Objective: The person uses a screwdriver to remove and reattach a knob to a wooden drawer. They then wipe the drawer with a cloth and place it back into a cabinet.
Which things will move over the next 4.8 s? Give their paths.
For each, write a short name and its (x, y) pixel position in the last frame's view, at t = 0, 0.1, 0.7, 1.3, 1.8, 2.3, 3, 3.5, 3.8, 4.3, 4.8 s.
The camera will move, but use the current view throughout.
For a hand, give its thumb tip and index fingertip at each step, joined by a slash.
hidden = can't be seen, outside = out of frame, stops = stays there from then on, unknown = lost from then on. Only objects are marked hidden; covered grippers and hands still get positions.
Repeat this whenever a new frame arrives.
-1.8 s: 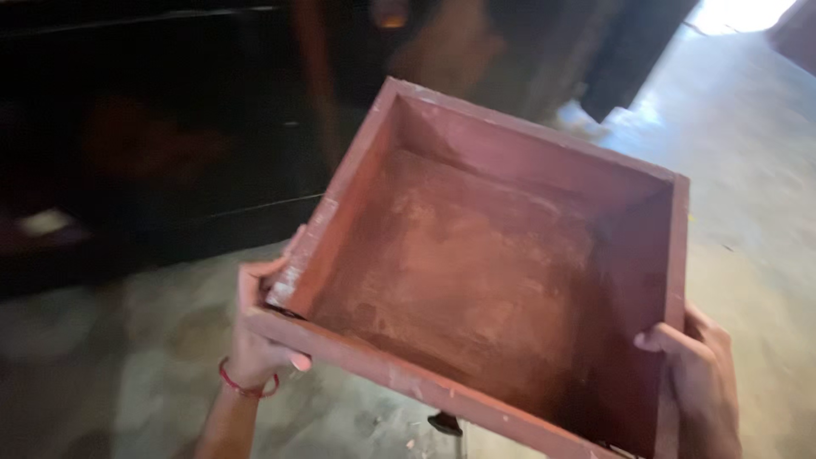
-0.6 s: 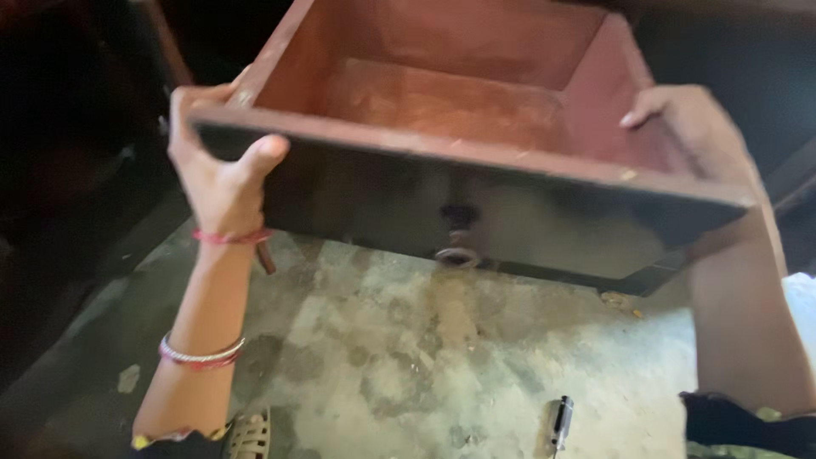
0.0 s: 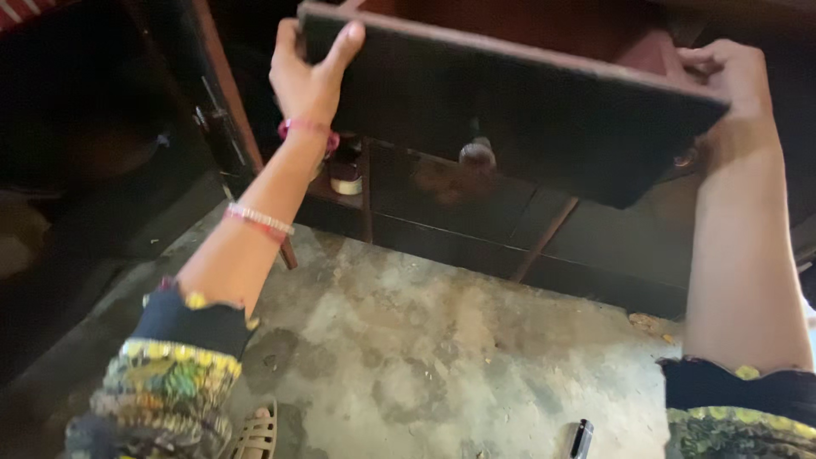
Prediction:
wooden drawer with black front: (504, 89) (510, 89) (495, 98) (500, 58) (537, 75) stops
black-handled screwdriver: (580, 442) (580, 442) (580, 442) (580, 442) (580, 442) outside outside outside (589, 408) (437, 334) (242, 260)
black cloth: outside outside outside outside outside outside outside outside outside (504, 376) (337, 323)
black and red-brown cabinet door: (217, 108) (217, 108) (217, 108) (217, 108) (217, 108) (217, 108) (217, 108) (217, 108) (217, 108) (217, 108) (205, 144)
left hand: (362, 38)/(324, 31) (367, 29)/(316, 20) (423, 164)/(445, 120) (411, 127)/(452, 68) (336, 216)/(354, 185) (392, 306)/(411, 293) outside/(558, 458) (536, 453)/(540, 433) (521, 415)/(516, 393) (407, 364)/(412, 347) (273, 295)/(276, 300)
right hand: (705, 53)/(677, 57) (732, 48)/(691, 44) (530, 179)/(545, 137) (539, 150)/(544, 77) (561, 281)/(576, 248) (577, 457)/(605, 457) outside outside outside (511, 328)/(517, 307) (285, 221)/(307, 193)

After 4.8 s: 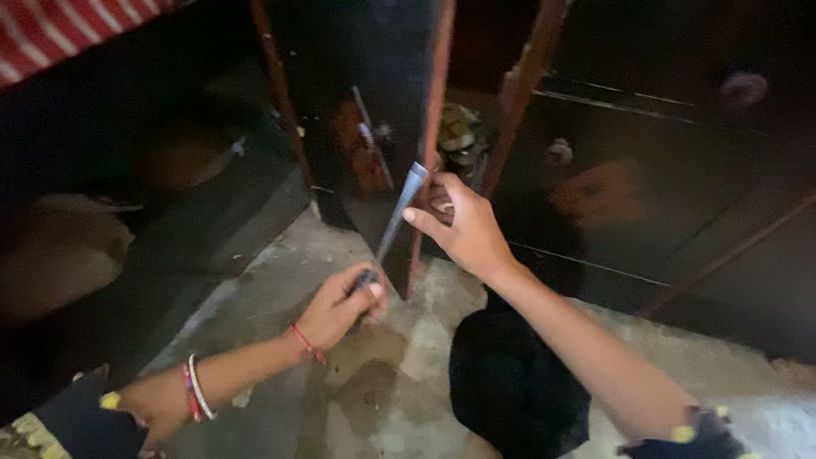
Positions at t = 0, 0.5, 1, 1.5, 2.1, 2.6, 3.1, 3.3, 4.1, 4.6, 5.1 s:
black-handled screwdriver: (380, 252) (336, 212) (394, 221) (380, 196) (368, 211) (301, 206) (287, 206) (285, 210) (275, 199) (255, 181) (252, 189)
black and red-brown cabinet door: (363, 128) (391, 112) (354, 122) (305, 125) (237, 101) (246, 112) (243, 111) (243, 116) (238, 122) (238, 123) (220, 117)
left hand: (381, 289)/(381, 294) (364, 223)/(355, 230) (423, 267)/(415, 240) (317, 209)/(209, 136) (167, 162)/(154, 124) (169, 151)/(158, 123) (176, 156)/(167, 122) (175, 156)/(165, 120) (181, 161)/(156, 113) (185, 158)/(162, 115) (209, 183)/(136, 175)
right hand: (405, 212)/(422, 184) (460, 168)/(465, 159) (413, 244)/(407, 215) (391, 202)/(380, 208) (368, 206)/(335, 204) (299, 193)/(267, 174) (301, 185)/(271, 166) (296, 185)/(266, 166) (288, 173)/(260, 157) (320, 193)/(275, 155) (284, 183)/(263, 157)

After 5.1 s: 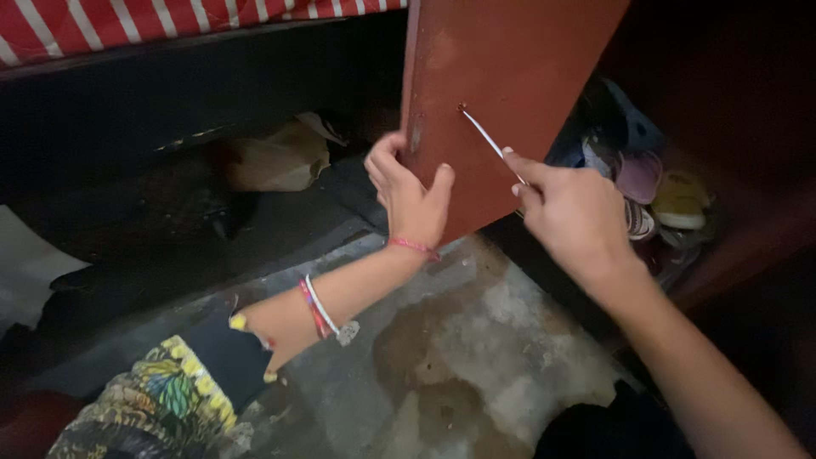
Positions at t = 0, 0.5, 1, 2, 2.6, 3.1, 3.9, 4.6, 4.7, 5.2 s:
black-handled screwdriver: (525, 185) (459, 131) (446, 157) (445, 144) (461, 122) (462, 141) (453, 139) (472, 135) (473, 133) (468, 138)
black and red-brown cabinet door: (497, 102) (488, 56) stops
left hand: (442, 158)/(393, 127) (450, 103)/(467, 117) (435, 82)/(448, 93) (437, 64)/(452, 79) (454, 82)/(466, 94) (454, 85)/(467, 91) (445, 95)/(466, 94) (459, 95)/(465, 89) stops
right hand: (518, 188)/(510, 154) (471, 159)/(464, 126) (454, 176)/(443, 176) (456, 154)/(447, 163) (463, 178)/(476, 133) (480, 147)/(460, 162) (473, 155)/(450, 167) (462, 159)/(489, 151) (461, 157)/(488, 149) (458, 148)/(475, 148)

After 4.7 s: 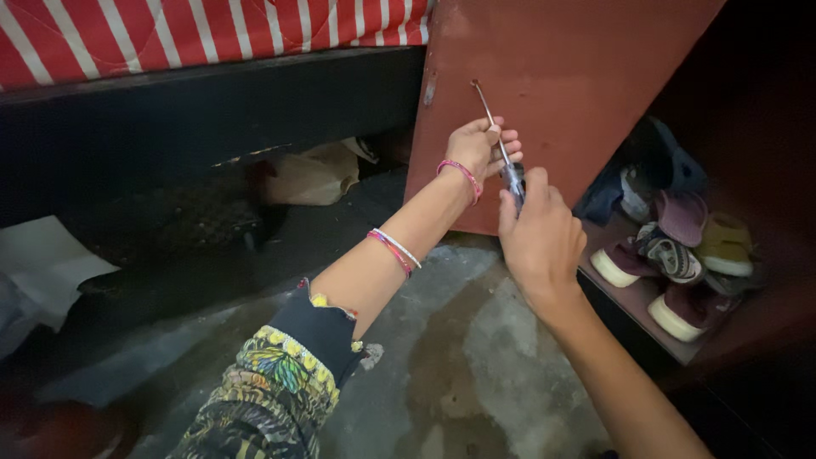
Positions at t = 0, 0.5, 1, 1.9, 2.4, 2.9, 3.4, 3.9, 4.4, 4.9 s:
black-handled screwdriver: (510, 168) (503, 173) (500, 166) (490, 163) (494, 173) (492, 173) (494, 169) stops
left hand: (495, 129)/(501, 123) (491, 130)/(501, 122) (507, 131)/(512, 136) (493, 132)/(502, 137) (493, 133)/(500, 139) (492, 136)/(497, 145) (495, 131)/(503, 141) (485, 119)/(494, 131) (493, 125)/(499, 130) (478, 116)/(498, 116)
right hand: (502, 194)/(530, 188) (499, 185)/(514, 185) (499, 197)/(519, 188) (488, 200)/(504, 166) (517, 185)/(501, 192) (515, 185)/(501, 192) (511, 181)/(500, 188) (514, 187)/(510, 191) (481, 196)/(511, 194) (504, 175)/(503, 184)

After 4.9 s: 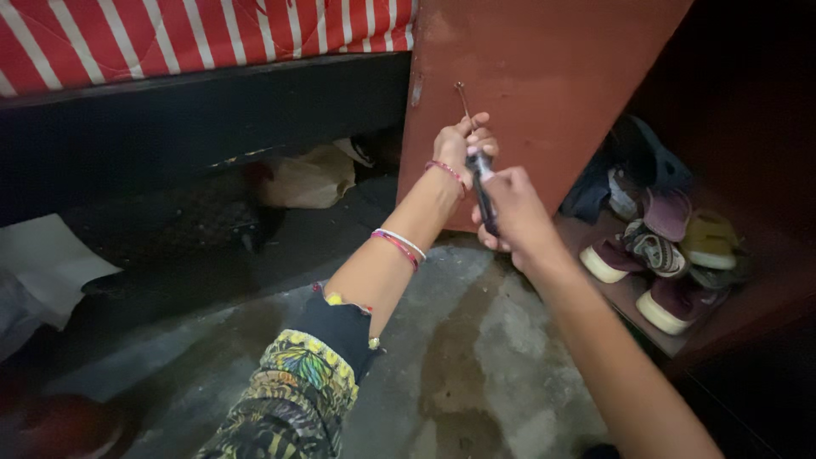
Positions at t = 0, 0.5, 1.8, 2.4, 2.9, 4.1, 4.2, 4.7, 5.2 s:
black and red-brown cabinet door: (525, 102) (525, 102) (566, 142) (572, 168) (593, 180) (652, 174) stops
round door knob: hidden hidden (474, 172) (525, 176) (545, 189) (602, 203) (602, 209) (595, 210) (594, 212)
left hand: (464, 116)/(483, 117) (461, 128)/(476, 127) (505, 203)/(501, 140) (517, 184)/(527, 154) (550, 148)/(531, 194) (599, 219)/(592, 177) (601, 224)/(599, 188) (608, 216)/(601, 210) (575, 225)/(589, 192)
right hand: (489, 174)/(488, 183) (475, 203)/(487, 200) (543, 182)/(544, 168) (574, 208)/(567, 197) (533, 259)/(583, 207) (611, 282)/(660, 201) (608, 282)/(657, 204) (604, 282)/(642, 221) (607, 282)/(647, 215)

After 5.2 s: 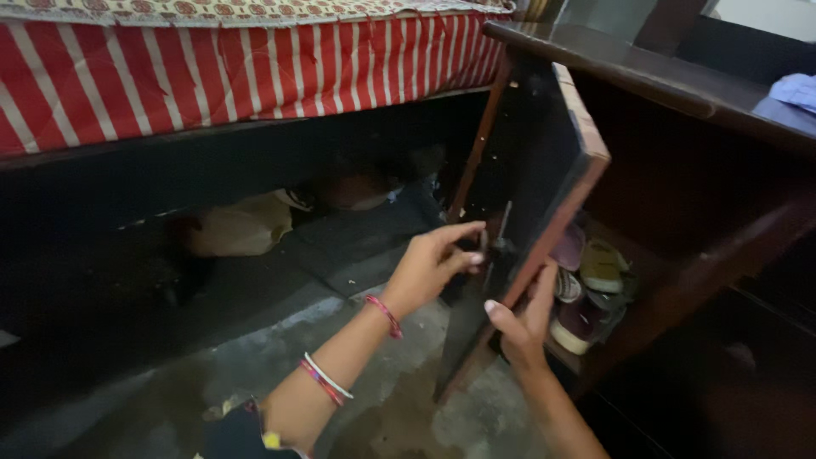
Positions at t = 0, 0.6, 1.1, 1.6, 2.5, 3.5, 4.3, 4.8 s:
round door knob: (490, 242) (478, 234) (474, 229) (475, 231) (476, 231) (475, 230) (471, 225) (471, 224)
left hand: (474, 253)/(485, 224) (459, 233)/(467, 202) (471, 215)/(473, 212) (476, 235)/(471, 213) (480, 223)/(480, 219) (483, 229)/(472, 211) (459, 216)/(454, 237) (457, 217)/(450, 256)
right hand: (494, 305)/(528, 245) (479, 294)/(516, 245) (475, 289)/(511, 241) stops

